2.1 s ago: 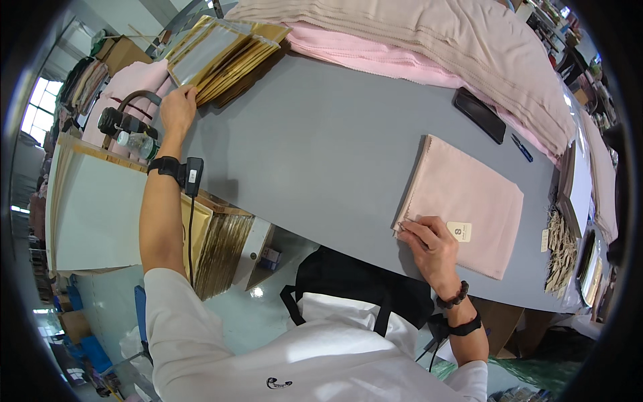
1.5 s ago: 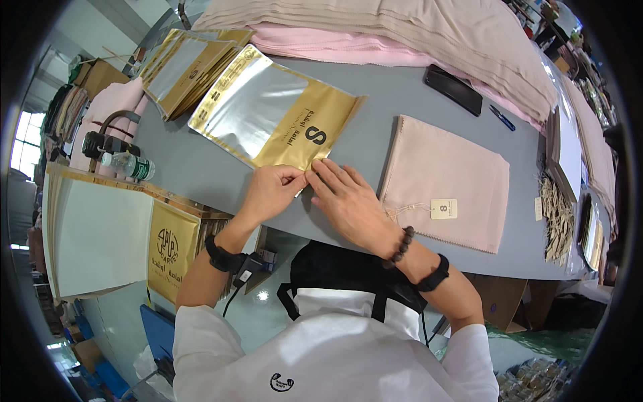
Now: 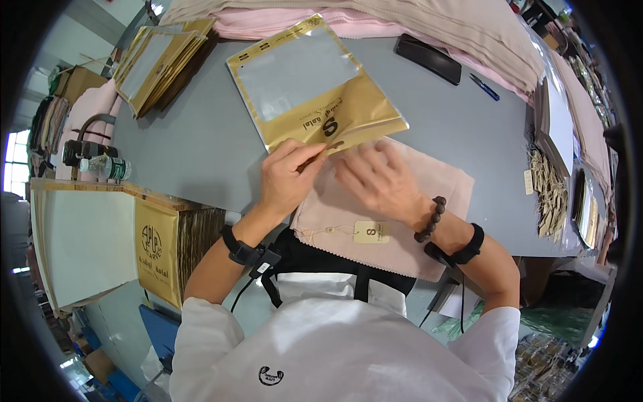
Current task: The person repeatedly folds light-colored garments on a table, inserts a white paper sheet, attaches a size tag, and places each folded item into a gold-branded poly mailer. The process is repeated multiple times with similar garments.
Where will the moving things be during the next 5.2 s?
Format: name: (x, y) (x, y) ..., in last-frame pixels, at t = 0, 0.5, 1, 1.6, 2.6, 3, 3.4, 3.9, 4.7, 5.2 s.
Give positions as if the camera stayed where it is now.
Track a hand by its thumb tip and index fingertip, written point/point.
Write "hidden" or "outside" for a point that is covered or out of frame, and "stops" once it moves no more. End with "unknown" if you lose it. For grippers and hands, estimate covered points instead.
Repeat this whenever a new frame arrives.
folded pink scarf with size tag: (382, 211) (389, 203) (391, 206) (376, 218) (373, 214) (370, 209) (376, 204) (359, 186) (300, 105) (318, 132)
gold poly mailer with clear window: (311, 90) (308, 91) (299, 109) (276, 137) (306, 117) (298, 117) (295, 119) (294, 98) (305, 130) (313, 155)
left hand: (321, 156)/(320, 146) (301, 169)/(297, 163) (326, 196)/(326, 188) (367, 141)/(365, 129) (322, 179)/(315, 144) (322, 181)/(321, 151) (298, 194)/(297, 189) (334, 212)/(327, 199) (333, 227)/(325, 211) (327, 274)/(322, 269)
right hand: (345, 178)/(345, 158) (318, 166)/(325, 146) (325, 171)/(327, 150) (304, 223)/(292, 198) (351, 165)/(348, 142) (357, 176)/(358, 149) (403, 248)/(382, 221) (393, 227)/(373, 199) (331, 187)/(324, 167) (377, 234)/(384, 242)

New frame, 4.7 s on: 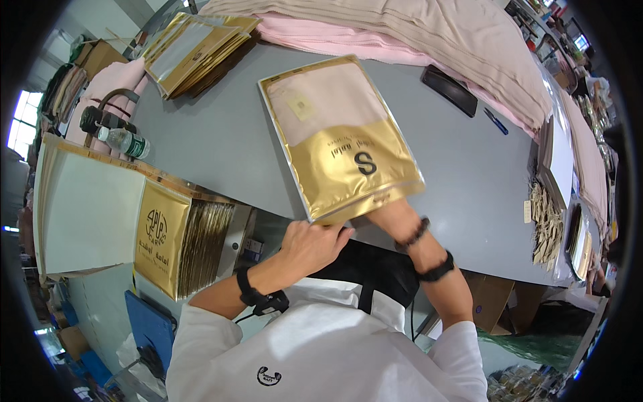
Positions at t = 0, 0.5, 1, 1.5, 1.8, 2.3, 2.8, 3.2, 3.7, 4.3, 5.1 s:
folded pink scarf with size tag: (334, 116) (344, 144) (333, 152) (347, 151) (375, 134) hidden hidden hidden hidden hidden hidden
gold poly mailer with clear window: (340, 139) (340, 164) (325, 170) (346, 169) (378, 156) (315, 213) (157, 246) (156, 236) (156, 223) stops
pale pink scarf: (442, 25) (442, 25) (442, 25) (442, 25) (442, 25) (442, 25) (442, 25) (442, 25) outside outside (454, 2)
left hand: (347, 235)/(341, 218) (335, 280)/(330, 275) (345, 250)/(344, 243) (302, 238)/(314, 241) (325, 256)/(334, 254) (301, 236)/(305, 231) (166, 261)/(175, 257) (173, 245)/(188, 248) (221, 141)/(232, 151) (419, 41)/(415, 44) (440, 16)/(431, 13)
right hand: (349, 196)/(345, 177) (387, 245)/(392, 255) (353, 259)/(354, 272) (410, 224)/(403, 218) (448, 252)/(453, 218) (356, 231)/(352, 197) (388, 234)/(381, 221) (421, 187)/(417, 178) (464, 57)/(465, 56) (483, 38)/(486, 44) (459, 40)/(464, 30)

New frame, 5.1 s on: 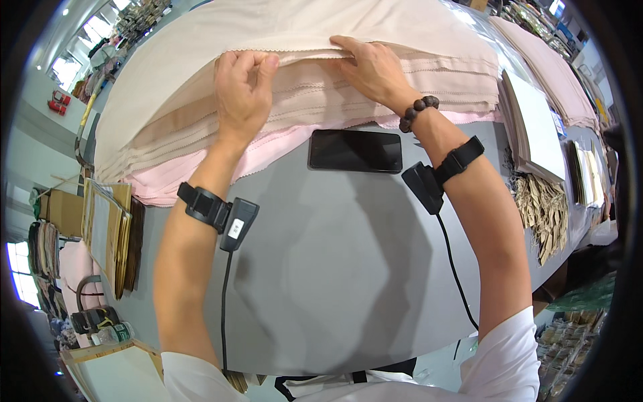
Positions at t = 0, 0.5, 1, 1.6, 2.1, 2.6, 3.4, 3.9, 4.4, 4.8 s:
pale pink scarf: (291, 20) (316, 17) (222, 28) (313, 95) (216, 116) (235, 170) (442, 237) outside hidden (312, 351)
left hand: (281, 60)/(272, 62) (212, 48)/(230, 44) (108, 99)/(121, 94) (144, 128)/(147, 120) (106, 180)/(108, 173) (158, 174)/(160, 171) (193, 229)/(189, 214) unknown
right hand: (337, 62)/(338, 41) (405, 48)/(394, 31) unknown

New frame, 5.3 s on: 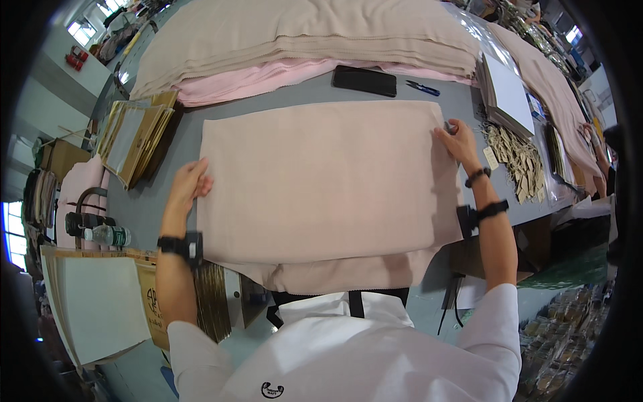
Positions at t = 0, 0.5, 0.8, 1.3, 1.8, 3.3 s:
pale pink scarf: (327, 191) (321, 184) (325, 213) (326, 180) (327, 202) (326, 186)
left hand: (206, 163)/(206, 169) (168, 183)/(167, 173) (178, 212)/(177, 206) (194, 114)/(190, 120) (186, 236)/(183, 229) (214, 218)/(202, 224)
right hand: (439, 128)/(449, 123) (468, 143)/(467, 140) (466, 174)/(461, 167) (433, 84)/(439, 84) (455, 215)/(457, 213) (426, 173)/(426, 146)

